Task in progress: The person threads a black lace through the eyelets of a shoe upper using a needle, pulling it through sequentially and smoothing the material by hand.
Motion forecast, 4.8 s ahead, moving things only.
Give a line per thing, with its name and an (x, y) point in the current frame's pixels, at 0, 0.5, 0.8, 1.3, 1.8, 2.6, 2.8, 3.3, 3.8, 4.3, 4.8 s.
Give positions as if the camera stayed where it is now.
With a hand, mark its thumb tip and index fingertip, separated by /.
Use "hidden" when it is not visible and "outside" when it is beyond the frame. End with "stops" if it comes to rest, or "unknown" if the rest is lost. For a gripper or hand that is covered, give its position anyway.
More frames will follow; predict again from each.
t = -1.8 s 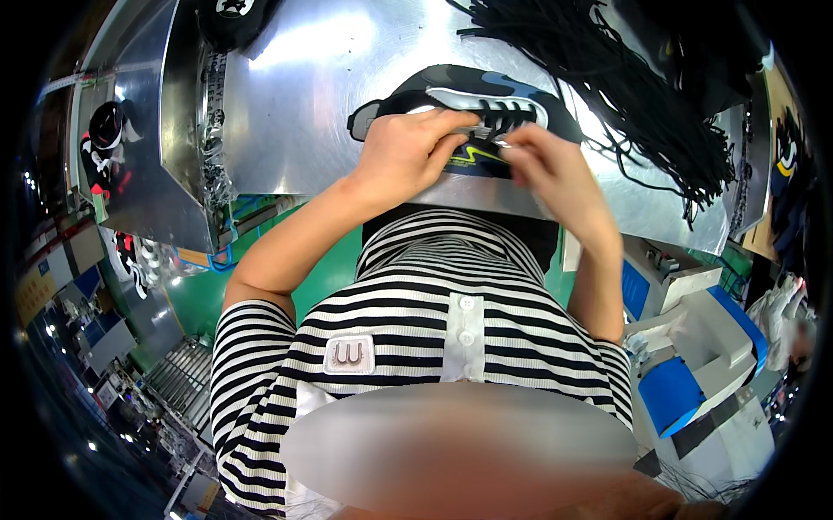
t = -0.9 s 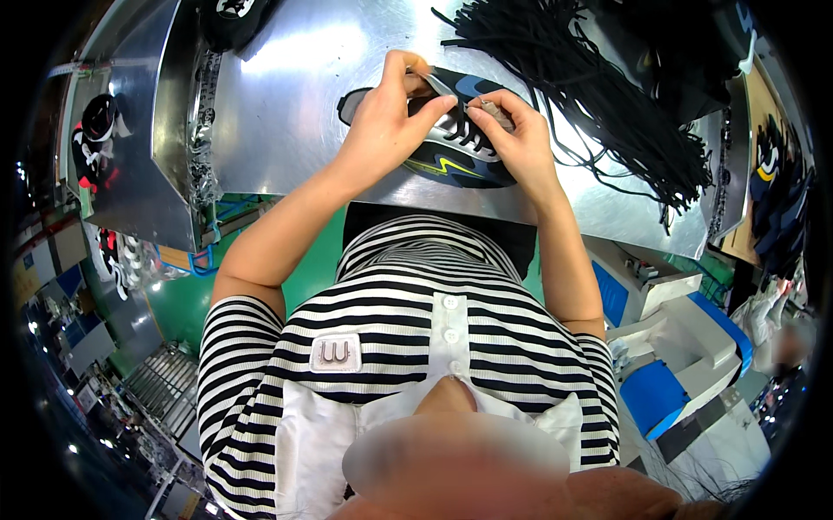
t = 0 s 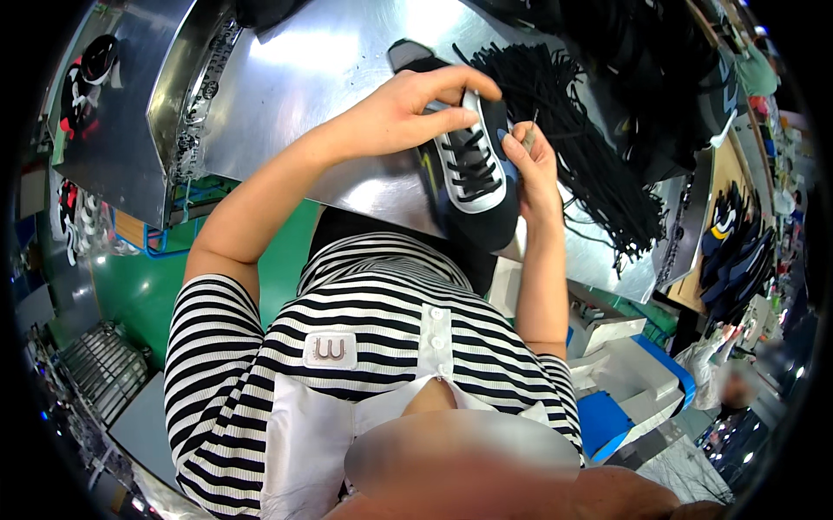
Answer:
black shoe upper with yellow and blue markings: (469, 156) (490, 142) (477, 147) (491, 165) (502, 205) (461, 192) (466, 171) (330, 80) outside outside outside
lacing needle with small handle: (530, 135) (557, 144) (571, 173) (567, 168) (571, 176) (570, 189) (564, 170) (439, 109) (511, 94) (509, 103) (506, 124)
left hand: (468, 117)/(487, 92) (444, 118)/(469, 122) (419, 121)/(441, 115) (476, 148)/(490, 136) (480, 185)/(480, 166) (444, 178)/(424, 171) (440, 154)/(453, 123) (295, 75)/(317, 50) outside outside/(580, 9) (516, 15)/(528, 9)
right hand: (502, 139)/(516, 140) (550, 140)/(537, 127) (543, 155)/(560, 162) (556, 162)/(547, 136) (553, 170)/(545, 151) (541, 168)/(556, 174) (546, 161)/(548, 160) (434, 122)/(435, 103) (514, 95)/(511, 87) (508, 106)/(512, 96) (478, 121)/(469, 103)

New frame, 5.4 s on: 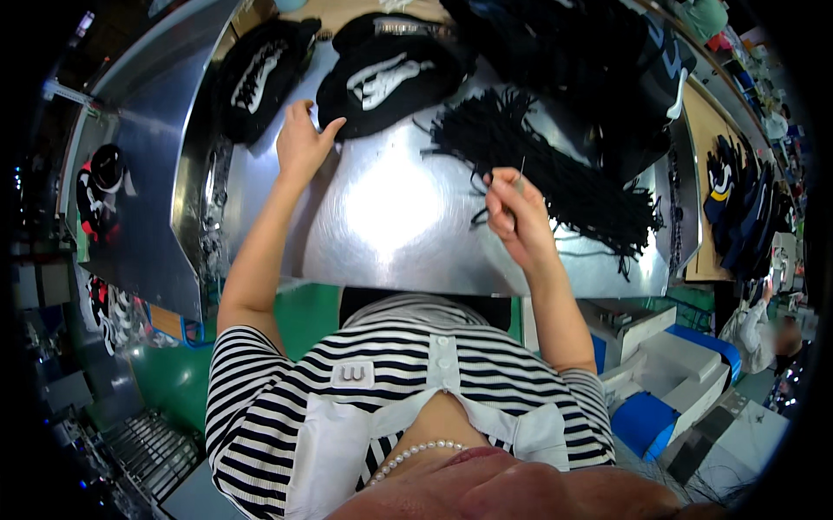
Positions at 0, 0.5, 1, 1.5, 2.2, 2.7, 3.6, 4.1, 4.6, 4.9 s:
black shoe upper with yellow and blue markings: (388, 82) (383, 196) (400, 188) (393, 210) (374, 226) (386, 210) (383, 210) (389, 232) (392, 229) (378, 234)
lacing needle with small handle: (518, 182) (527, 197) (493, 212) (458, 227) (442, 202) (447, 200) (450, 220) hidden hidden hidden
black shoelace: (484, 198) (490, 228) (474, 235) (390, 278) (412, 255) (415, 247) (411, 253) stops
left hand: (335, 117)/(310, 105) (422, 272)/(438, 252) (456, 150)/(463, 145) (354, 207)/(347, 189) (385, 172)/(410, 192) (405, 194)/(413, 209) (412, 212)/(416, 201) (454, 263)/(461, 255) (440, 229)/(445, 213) (399, 227)/(413, 223)
right hand: (497, 182)/(491, 181) (507, 194)/(495, 197) (401, 266)/(394, 255) (448, 225)/(442, 226) (419, 192)/(416, 195) (419, 197)/(414, 202) (436, 219)/(435, 214) (454, 225)/(460, 220) (457, 218)/(460, 209) (425, 217)/(432, 207)

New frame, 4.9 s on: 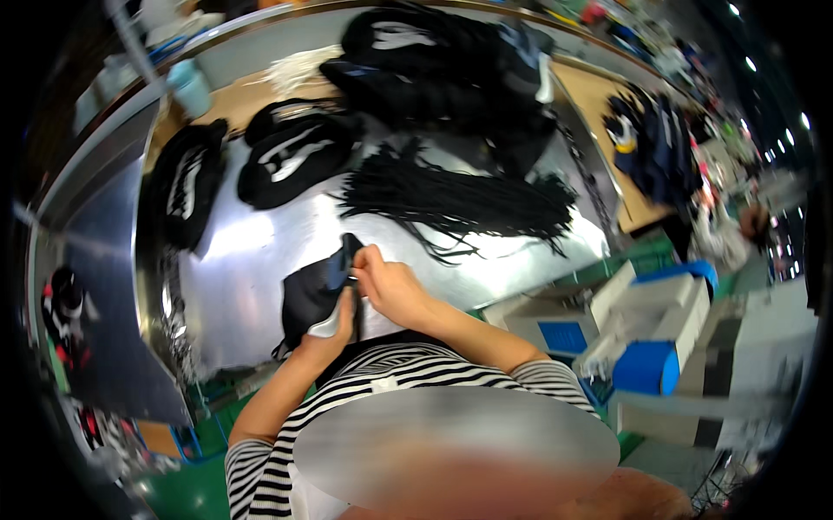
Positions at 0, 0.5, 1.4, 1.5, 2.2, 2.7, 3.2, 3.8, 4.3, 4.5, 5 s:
black shoe upper with yellow and blue markings: (319, 296) (308, 269) (314, 252) (302, 249) (330, 274) (342, 270) (345, 267) (346, 268) (348, 277) (327, 268) (302, 260)
lacing needle with small handle: hidden (401, 256) (425, 212) (387, 251) (439, 298) (380, 229) (372, 279) (368, 279) (359, 277) (372, 262) (409, 219)
black shoelace: (358, 312) (352, 298) (342, 284) (343, 282) (399, 292) (356, 240) (352, 243) (352, 246) (368, 234) (380, 235) (377, 275)
left hand: (339, 289)/(351, 283) (334, 267)/(340, 260) (332, 262)/(325, 239) (332, 261)/(327, 229) (336, 279)/(339, 264) (355, 273)/(343, 269) (354, 266)/(340, 266) (352, 267)/(339, 267) (352, 287)/(356, 270) (327, 290)/(334, 278) (318, 289)/(329, 274)
right hand: (357, 273)/(360, 262) (391, 267)/(396, 249) (390, 217)/(398, 207) (361, 255)/(360, 257) (417, 305)/(415, 305) (355, 234)/(356, 230) (373, 282)/(375, 279) (369, 280)/(371, 276) (359, 282)/(362, 262) (390, 296)/(390, 281) (396, 230)/(396, 232)

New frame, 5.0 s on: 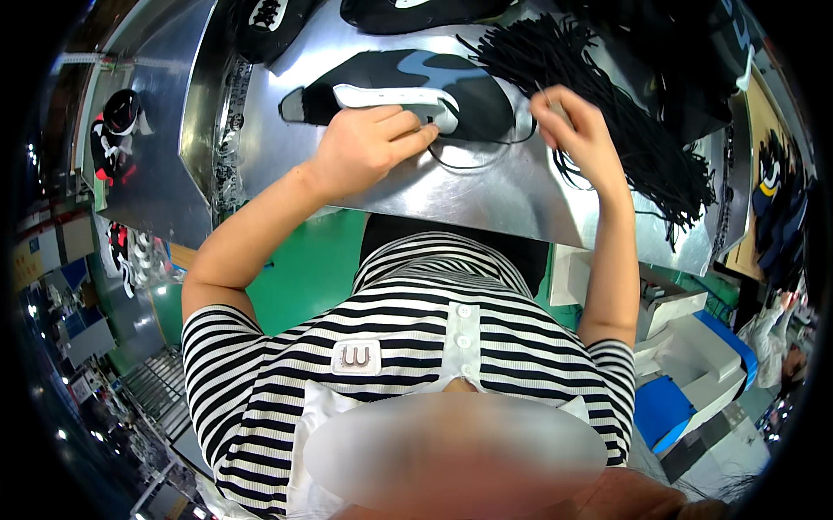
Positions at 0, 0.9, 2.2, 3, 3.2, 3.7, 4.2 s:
black shoe upper with yellow and blue markings: (404, 99) (415, 116) (425, 113) (435, 114) (436, 120) (421, 117) (414, 123)
lacing needle with small handle: (553, 107) (534, 108) (533, 122) (546, 119) (534, 118) (499, 117) (481, 128)
black shoelace: (488, 153) (455, 169) (448, 146) (372, 92) (451, 142) (464, 140) (456, 151)
left hand: (410, 143)/(431, 131) (443, 140)/(442, 141) (370, 93)/(370, 90) (275, 78)/(279, 76) (439, 126)/(437, 121) (408, 120)/(399, 105) (442, 115)/(436, 134)
right hand: (533, 111)/(531, 115) (484, 112)/(519, 113) (499, 113)/(522, 127) (515, 115)/(532, 128) (524, 110)/(537, 114) (464, 112)/(465, 106) (449, 124)/(466, 106)

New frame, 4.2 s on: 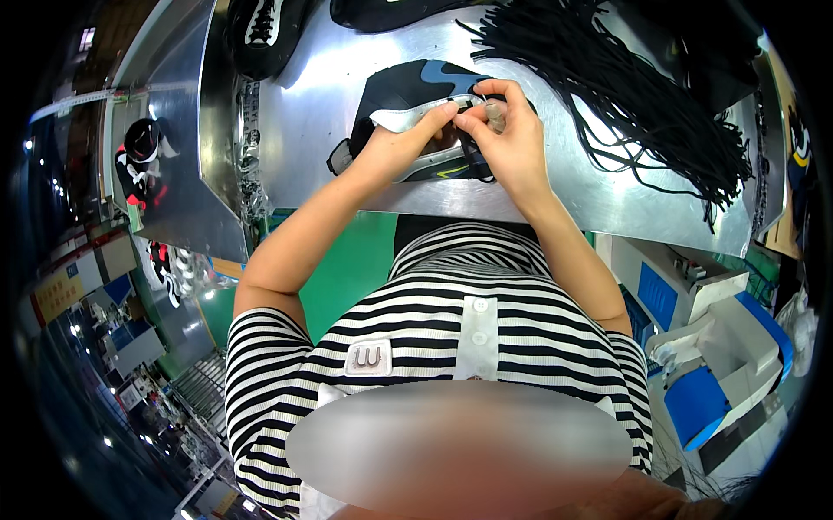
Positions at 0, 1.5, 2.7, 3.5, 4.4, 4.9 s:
black shoe upper with yellow and blue markings: (423, 120) (450, 123) (465, 117) (466, 122) (444, 141) (449, 150)
lacing needle with small handle: (495, 116) (493, 83) (500, 150) (492, 135) (509, 113) (488, 111)
black shoelace: (471, 143) (499, 150) (485, 118) (487, 127) (479, 144) (472, 155)
left hand: (450, 108)/(449, 127) (481, 118)/(475, 110) (459, 126)/(453, 104) (476, 151)/(478, 133) (451, 172)/(456, 164) (457, 144)/(439, 104)
right hand: (460, 116)/(476, 94) (490, 88)/(490, 78) (493, 157)/(498, 145) (486, 147)/(495, 130) (483, 111)/(480, 88) (460, 122)/(461, 117)

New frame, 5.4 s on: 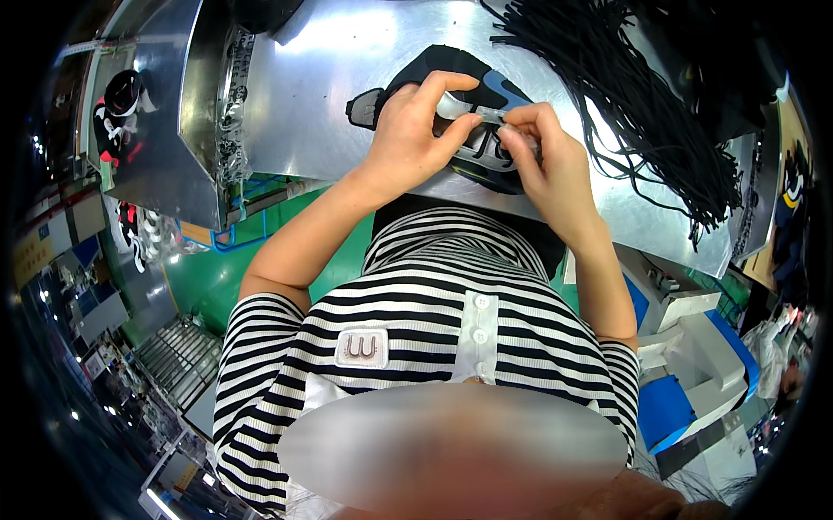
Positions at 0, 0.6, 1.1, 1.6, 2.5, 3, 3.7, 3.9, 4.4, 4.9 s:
black shoe upper with yellow and blue markings: (458, 123) (459, 117) (475, 117) (478, 117) (483, 95) (477, 64) (470, 81) (458, 89) (463, 86) (466, 87)
lacing needle with small handle: (513, 127) (485, 125) (533, 97) (530, 90) (539, 138) (540, 143) (526, 167) (533, 92) (540, 94) (530, 140)
black shoelace: (487, 140) (479, 153) (498, 129) (498, 123) (510, 105) (502, 75) (500, 97) (495, 94) (502, 85) (504, 83)
left hand: (472, 125)/(468, 88) (467, 132)/(485, 102) (471, 111)/(476, 71) (441, 97)/(464, 81) (484, 116)/(480, 98) (478, 90)/(482, 73) (474, 98)/(472, 84) (474, 101)/(473, 90) (486, 115)/(474, 94) (487, 114)/(473, 95)
right hand: (504, 134)/(511, 124) (480, 137)/(496, 116) (530, 103)/(531, 92) (528, 96)/(530, 88) (524, 135)/(540, 125) (512, 142)/(516, 127) (489, 169)/(495, 167) (499, 86)/(505, 79) (510, 83)/(524, 72) (511, 137)/(520, 130)

